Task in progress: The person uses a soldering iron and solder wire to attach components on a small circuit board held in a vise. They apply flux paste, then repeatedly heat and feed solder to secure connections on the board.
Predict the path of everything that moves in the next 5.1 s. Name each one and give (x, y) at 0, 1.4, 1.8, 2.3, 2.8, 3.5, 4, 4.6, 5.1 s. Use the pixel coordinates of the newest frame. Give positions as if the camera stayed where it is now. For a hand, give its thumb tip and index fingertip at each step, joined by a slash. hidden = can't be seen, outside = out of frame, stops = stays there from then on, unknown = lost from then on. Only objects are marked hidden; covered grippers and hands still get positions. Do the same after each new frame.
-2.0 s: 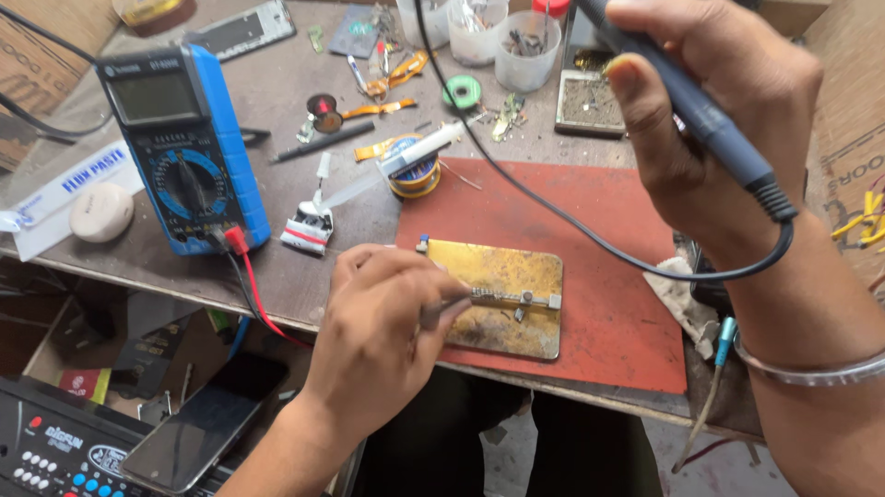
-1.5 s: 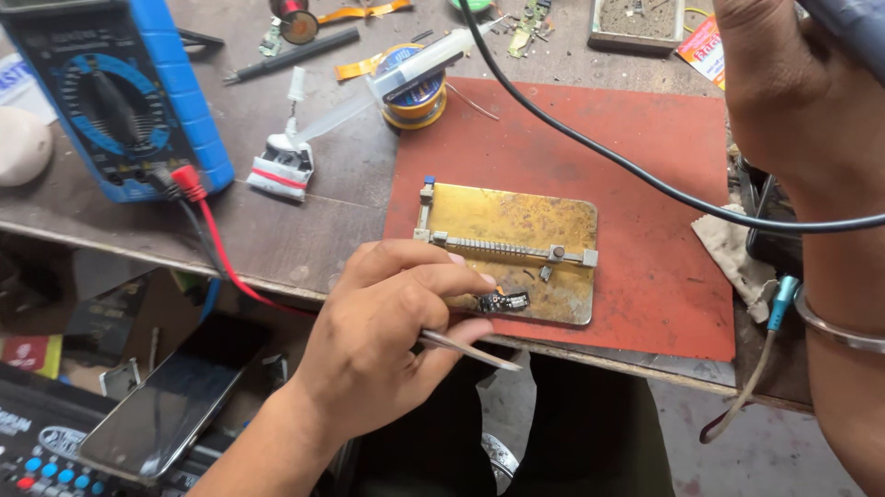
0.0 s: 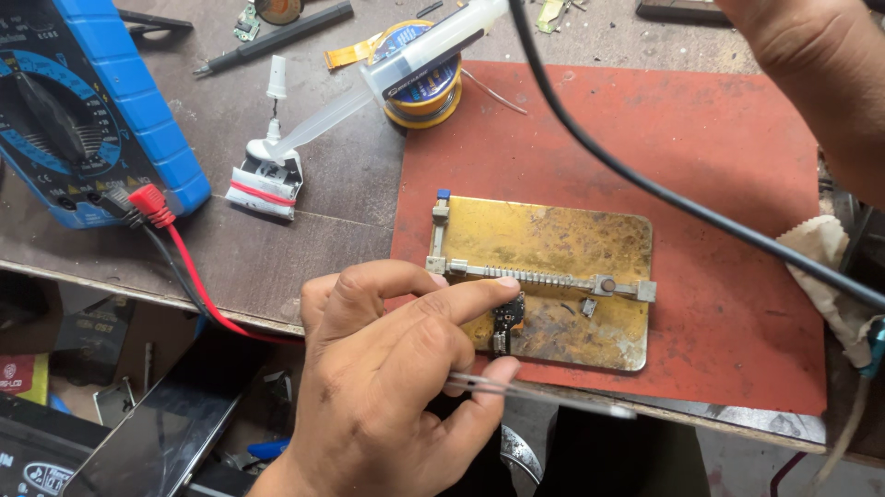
metal tweezers: (505, 388) (365, 126) stops
small black circuit board: (507, 320) (520, 243) (520, 243) (520, 243) (520, 243) (520, 243) (567, 282) (613, 269) (686, 301)
green spool of desoldering wick: outside outside outside outside (267, 130) (499, 368) (496, 352) (508, 345) (543, 356)
left hand: (499, 366)/(479, 343) outside outside outside (240, 126)/(252, 51) (546, 335)/(519, 327) (579, 330)/(525, 286) (569, 307)/(566, 254) (711, 410)/(575, 302)
right hand: (699, 31)/(697, 18) outside outside outside outside outside outside outside outside

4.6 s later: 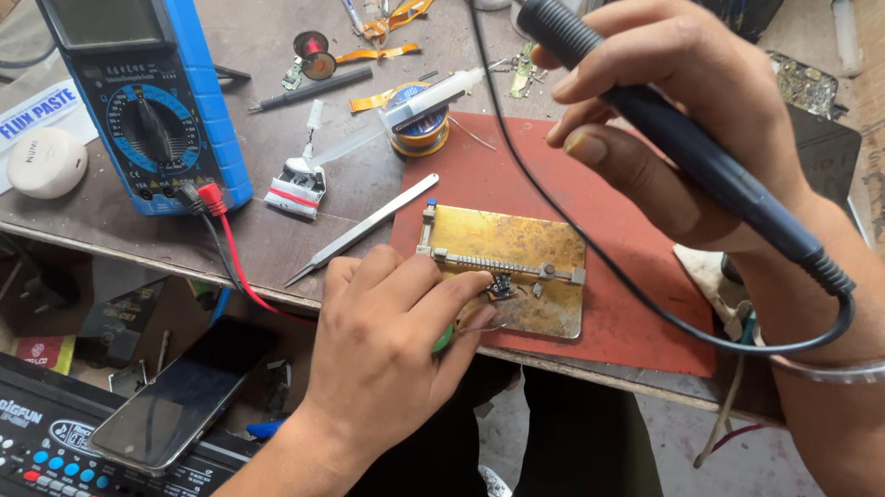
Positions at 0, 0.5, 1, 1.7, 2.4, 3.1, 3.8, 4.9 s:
blue-grey soldering iron: (657, 121) (743, 128) (641, 321) (640, 348) (656, 359) (655, 351) (660, 359) (699, 386)
small black circuit board: (501, 287) (529, 314) stops
green spool of desoldering wick: (441, 338) (459, 344) hidden hidden hidden hidden (474, 370) hidden
left hand: (484, 315)/(481, 279) (555, 376)/(479, 307) (531, 324)/(508, 308) (517, 337)/(500, 326) (540, 353)/(534, 330) (511, 340)/(492, 350) (513, 346)/(498, 329) (520, 350)/(500, 356)
right hand: (576, 136)/(589, 79) (646, 142)/(665, 85) (573, 306)/(595, 272) (560, 330)/(609, 298) (569, 349)/(629, 324) (575, 342)/(624, 301) (595, 327)/(642, 305) (649, 379)/(659, 321)

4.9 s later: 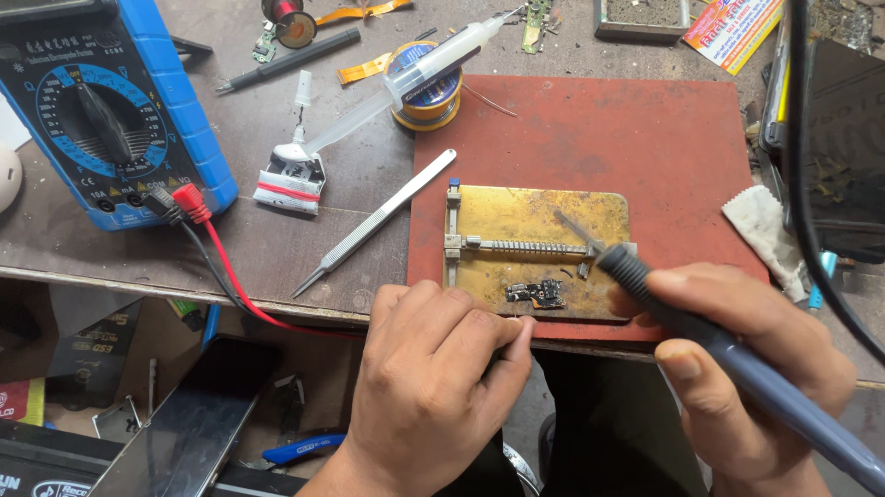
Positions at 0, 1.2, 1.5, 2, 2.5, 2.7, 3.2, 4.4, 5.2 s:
blue-grey soldering iron: (722, 348) (689, 391) (704, 369) (708, 369) (690, 377) (684, 379) (679, 380) (709, 375) (694, 381)
right hand: (669, 347)/(670, 283) (620, 369)/(640, 322) (646, 371)/(636, 323) (625, 364)/(635, 327) (604, 357)/(623, 333) (595, 357)/(621, 331) (593, 356)/(617, 327) (626, 354)/(651, 328) (605, 356)/(633, 327)

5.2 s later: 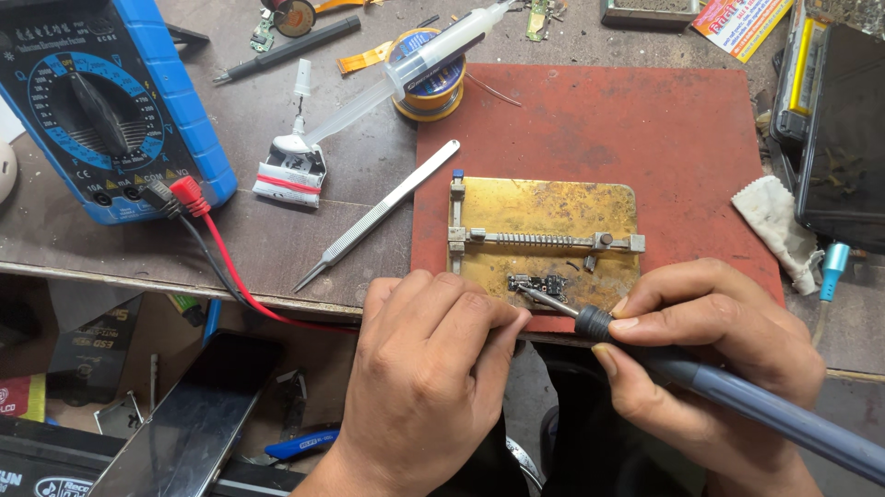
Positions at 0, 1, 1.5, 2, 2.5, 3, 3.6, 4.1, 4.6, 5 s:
blue-grey soldering iron: (689, 373) (692, 378) (698, 375) (700, 379) (698, 381) (732, 374) (724, 376) stops
left hand: (516, 325)/(505, 321) (528, 318)/(513, 303) (527, 318)/(512, 311) (528, 320)/(505, 316) (526, 320)/(503, 315) (540, 319)/(517, 314) (537, 313)/(522, 313) (542, 318)/(523, 318) (547, 330)/(522, 313) (527, 328)/(515, 304)
right hand: (601, 349)/(629, 319) (603, 347)/(632, 321) (606, 343)/(636, 320) (607, 348)/(638, 322) (606, 349)/(637, 324) (643, 344)/(673, 318) (628, 343)/(665, 320) stops

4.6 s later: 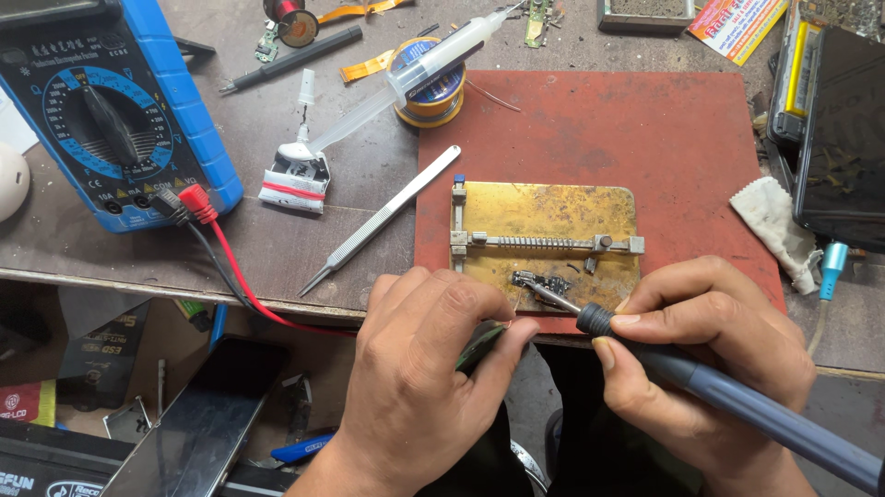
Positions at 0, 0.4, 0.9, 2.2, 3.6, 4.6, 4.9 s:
blue-grey soldering iron: (687, 376) (686, 374) (687, 371) (708, 368) (697, 372) stops
left hand: (528, 329)/(502, 314) (508, 328)/(495, 306) (503, 329)/(488, 307) (510, 335)/(499, 302) (510, 332)/(492, 294) stops
right hand: (603, 341)/(631, 322) (600, 341)/(631, 323) (602, 339)/(630, 320) (629, 338)/(655, 316) (610, 342)/(639, 319) (610, 337)/(641, 322) (606, 339)/(639, 314)

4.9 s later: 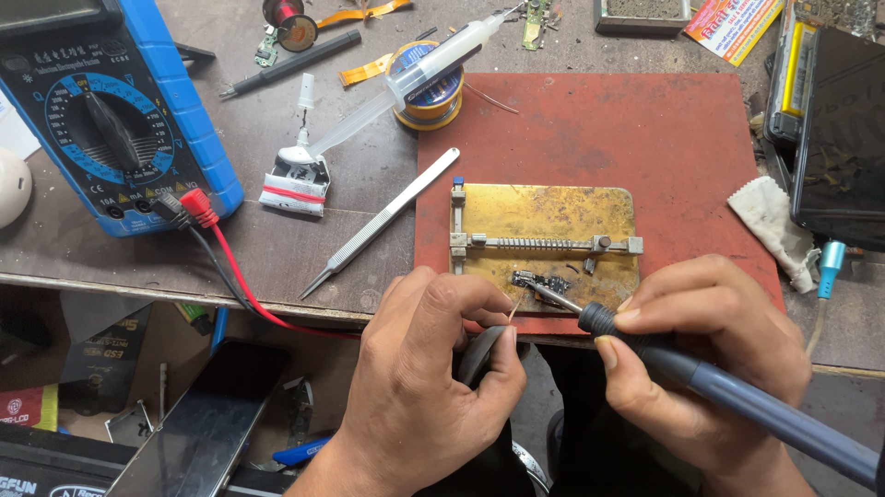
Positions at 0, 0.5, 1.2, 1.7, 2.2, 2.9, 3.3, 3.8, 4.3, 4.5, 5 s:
blue-grey soldering iron: (690, 371) (691, 367) (686, 369) (718, 350) (770, 303) (662, 263) (653, 276) (654, 308) (738, 345) (713, 380) (705, 395)
small black circuit board: (541, 284) (541, 284) (541, 284) (541, 284) (541, 284) (570, 255) (560, 265) (533, 294) stops
green spool of desoldering wick: (478, 355) (478, 353) (476, 354) (473, 357) (453, 314) (490, 294) (501, 310) (485, 331) (478, 375) stops
left hand: (506, 337)/(490, 301) (506, 335)/(490, 299) (505, 337)/(490, 301) (500, 335)/(491, 306) (487, 281)/(448, 259) (519, 270)/(497, 229) (530, 295)/(506, 248) (516, 314)/(489, 272) (513, 350)/(491, 324) (512, 350)/(491, 320) (507, 342)/(491, 308)
right hand: (604, 339)/(636, 314) (612, 335)/(652, 321) (610, 337)/(648, 324) (648, 329)/(690, 313) (724, 309)/(725, 253) (596, 247)/(624, 201) (584, 268)/(617, 219) (609, 284)/(646, 251) (687, 350)/(716, 315) (660, 371)/(692, 337) (644, 383)/(679, 340)

